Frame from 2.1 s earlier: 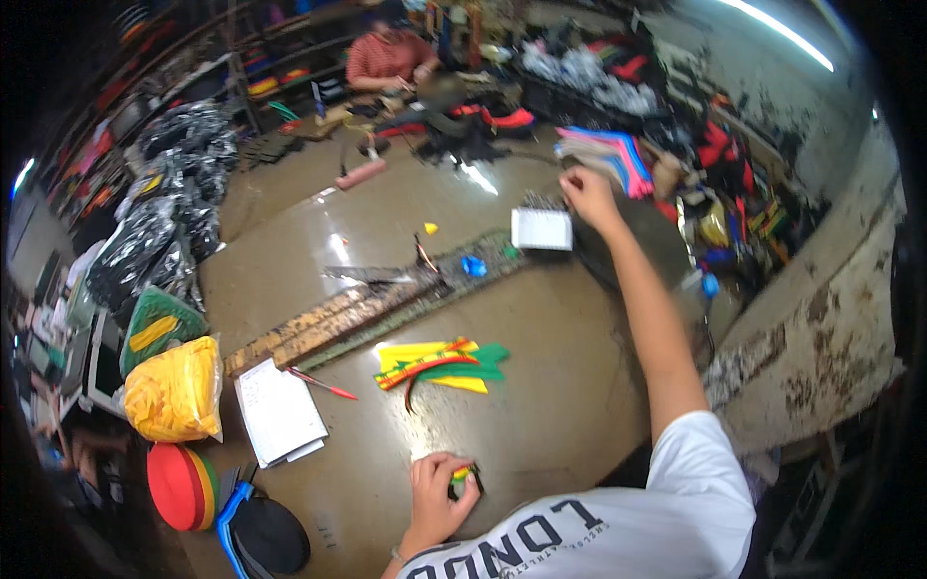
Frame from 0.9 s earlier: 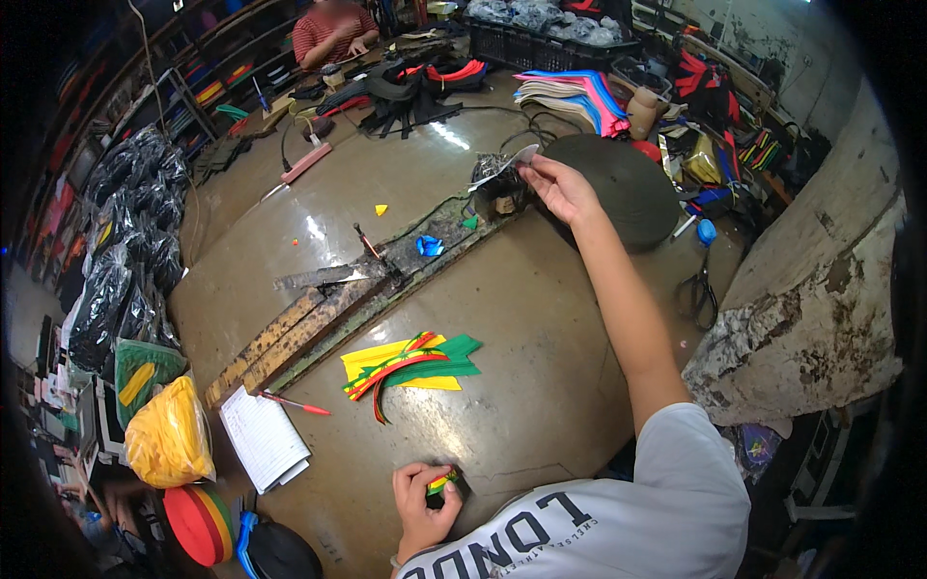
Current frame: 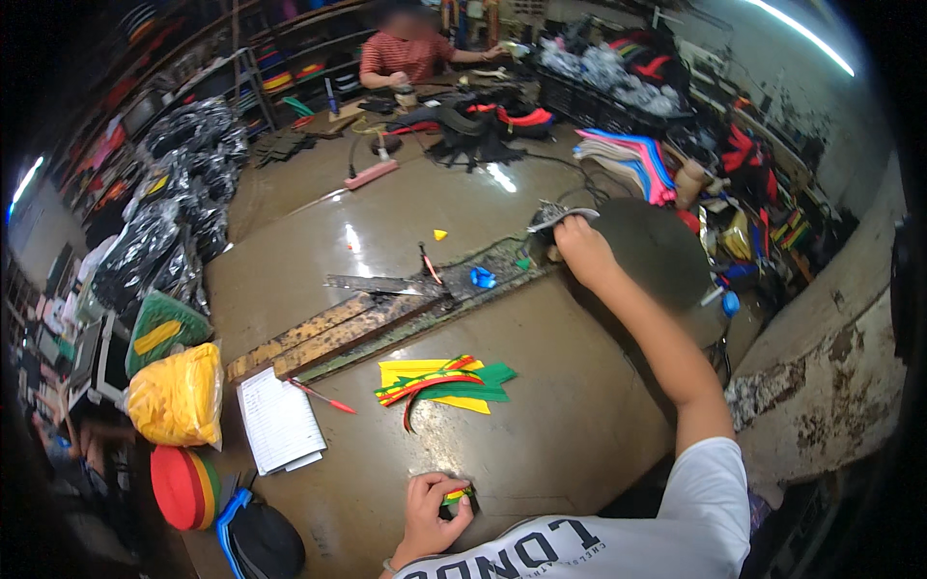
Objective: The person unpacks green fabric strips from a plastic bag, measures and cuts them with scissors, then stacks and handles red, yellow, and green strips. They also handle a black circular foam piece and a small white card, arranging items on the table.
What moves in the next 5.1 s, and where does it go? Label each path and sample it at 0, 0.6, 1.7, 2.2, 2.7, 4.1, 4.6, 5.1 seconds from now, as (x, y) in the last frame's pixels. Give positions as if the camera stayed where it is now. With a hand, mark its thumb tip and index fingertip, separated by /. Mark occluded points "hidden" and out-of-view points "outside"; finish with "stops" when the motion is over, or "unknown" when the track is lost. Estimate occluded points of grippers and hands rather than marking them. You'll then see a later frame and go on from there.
small coil of red, yellow and green strip: (456, 495) (467, 489) (463, 476) (456, 485) (457, 485) (446, 487) stops
left hand: (465, 500)/(462, 486) (478, 494)/(474, 479) (471, 468)/(460, 460) (469, 478)/(461, 469) (472, 480)/(461, 469) (459, 477)/(445, 465) (461, 481)/(447, 469) (459, 483)/(448, 474)
right hand: (562, 245)/(562, 234) (573, 232)/(569, 224) (486, 474)/(484, 463) (481, 479)/(477, 474) (483, 480)/(476, 474) (476, 491)/(472, 482) (478, 500)/(471, 487) (480, 505)/(471, 488)

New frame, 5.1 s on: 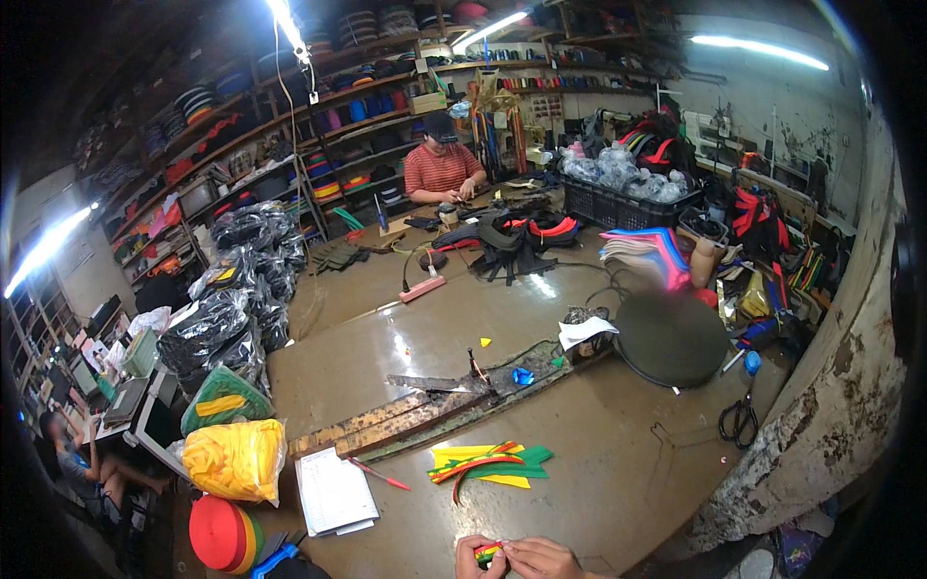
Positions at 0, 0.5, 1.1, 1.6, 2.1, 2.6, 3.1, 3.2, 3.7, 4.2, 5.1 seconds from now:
small coil of red, yellow and green strip: (488, 551) (475, 546) (508, 540) (515, 538) (511, 539) (504, 544) (515, 536) (506, 541) stops
black-handled scissors: (740, 417) (740, 417) (740, 417) (733, 417) (547, 541) (545, 543) (546, 533) (535, 538) (531, 532) (526, 537) (544, 525)
left hand: (500, 550)/(490, 543) (477, 544)/(472, 533) (494, 545)/(490, 542) (510, 543)/(504, 537) (514, 541)/(508, 535) (518, 541)/(514, 533) (519, 544)/(512, 531) (516, 543)/(510, 529) (509, 540)/(505, 526) (510, 541)/(504, 528) (515, 540)/(470, 518)
right hand: (518, 566)/(511, 550) (500, 557)/(487, 536) (647, 451)/(653, 435) (716, 441)/(728, 435) (565, 560)/(563, 529) (565, 567)/(565, 534) (559, 561)/(564, 527) (551, 560)/(554, 527) (534, 554)/(544, 526) (531, 556)/(541, 527) (540, 557)/(549, 527)

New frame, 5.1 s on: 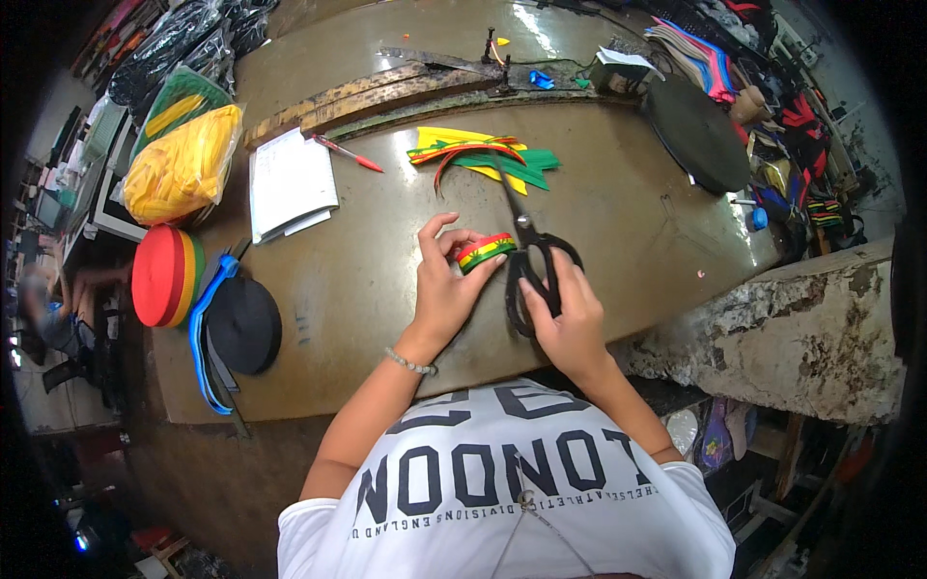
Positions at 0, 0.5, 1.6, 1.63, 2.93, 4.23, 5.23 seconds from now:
small coil of red, yellow and green strip: (485, 252) (487, 268) (147, 280) stops
black-handled scissors: (532, 252) (672, 236) (676, 246) stops
bunch of green, yellow and red strips: (482, 156) (482, 156) (482, 156) (482, 156) (453, 177) (219, 315) (219, 315)
left hand: (496, 261)/(451, 216) (499, 270)/(492, 242) (160, 306)/(149, 303) (167, 316)/(156, 311) (454, 193)/(440, 180) (245, 326)/(235, 339) (226, 201)/(218, 128)
right hand: (524, 290)/(544, 250) (669, 246)/(686, 234) (529, 500)/(492, 474) (528, 513)/(496, 482) (539, 178)/(533, 167) (505, 213)/(502, 204) (507, 214)/(501, 208)

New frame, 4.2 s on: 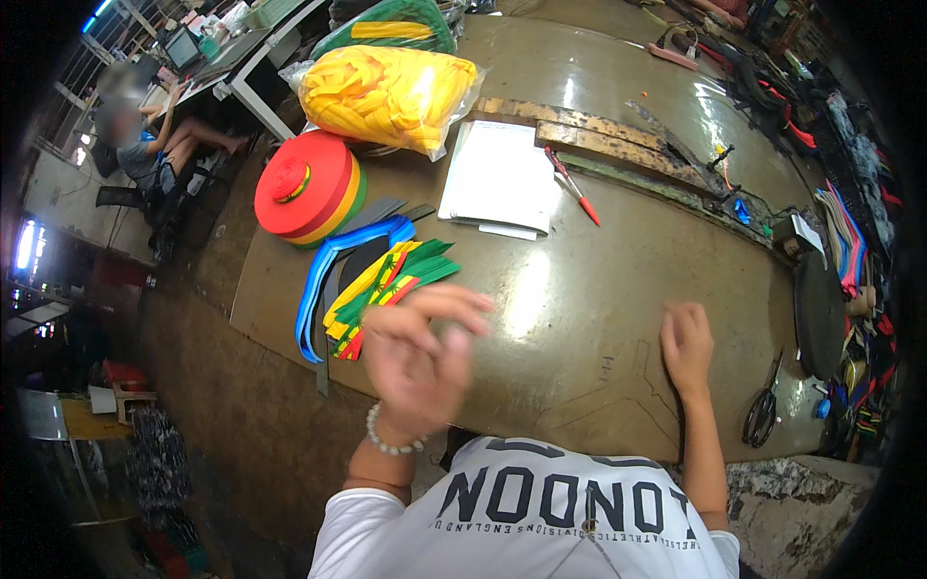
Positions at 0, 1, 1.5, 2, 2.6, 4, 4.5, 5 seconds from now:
plastic bag of yellow strips: (388, 97) (387, 89) (382, 14) (379, 44) (374, 59) stops
large dark circular roll: (818, 314) (818, 314) (818, 314) (818, 314) (818, 314) (825, 314) (847, 293) (874, 300)
left hand: (462, 336)/(452, 349) (431, 157)/(465, 82) (368, 10)/outside (382, 80)/(387, 29) (455, 215)/(452, 151) (589, 348)/(600, 334) (589, 340)/(600, 330) (602, 367)/(614, 358)
right hand: (671, 318)/(672, 308) (671, 318)/(669, 310) (671, 318)/(669, 310) (672, 318)/(669, 312) (769, 374)/(793, 362) (792, 313)/(814, 286) (844, 331)/(852, 303) unknown

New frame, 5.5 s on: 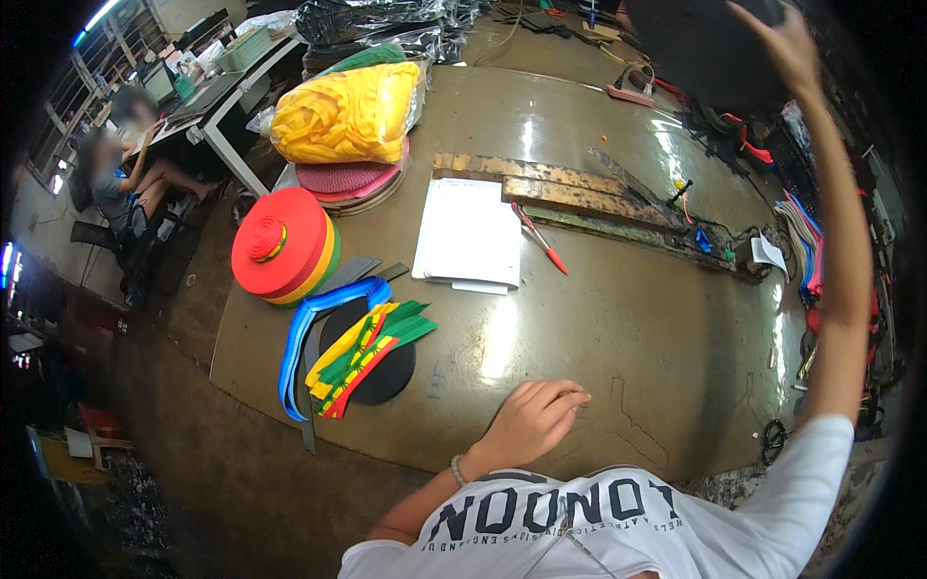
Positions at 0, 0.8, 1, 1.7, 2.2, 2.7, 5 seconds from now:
large dark circular roll: (705, 43) (490, 100) stops
left hand: (569, 413)/(584, 399) (568, 403)/(575, 390) (571, 397)/(577, 386) (570, 393)/(576, 386) (574, 403)/(582, 393) (574, 404)/(582, 393) unknown
right hand: (726, 10)/(758, 5) (605, 210)/(581, 203) (652, 400)/(642, 378) (657, 403)/(660, 392) stops

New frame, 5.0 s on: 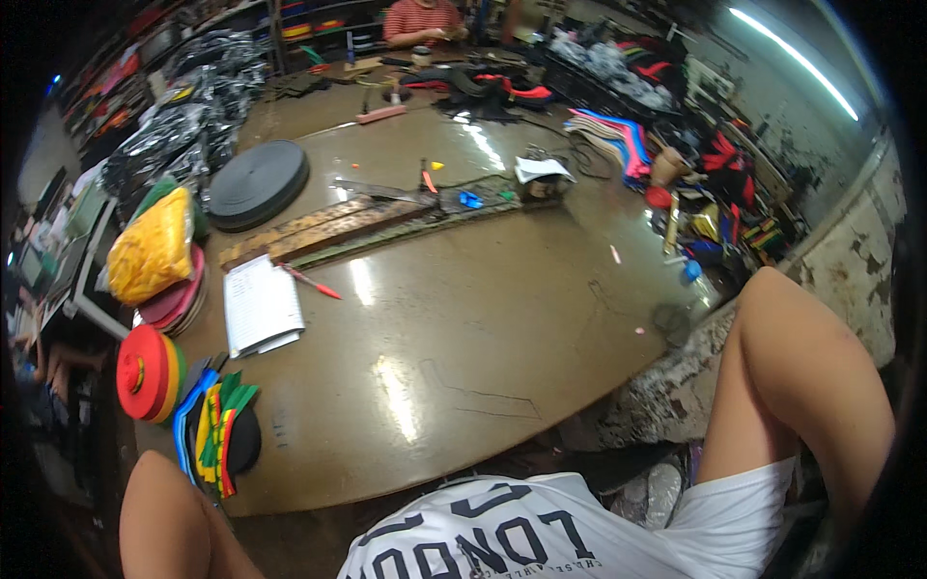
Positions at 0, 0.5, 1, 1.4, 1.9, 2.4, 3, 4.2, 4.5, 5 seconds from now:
small white chalk-like stick: (614, 253) (614, 253) (614, 253) (613, 253) (648, 246) hidden hidden hidden hidden hidden
red pen: (310, 281) (310, 281) (310, 281) (310, 281) (310, 281) (310, 281) (310, 281) (280, 259) (279, 261) (276, 250)

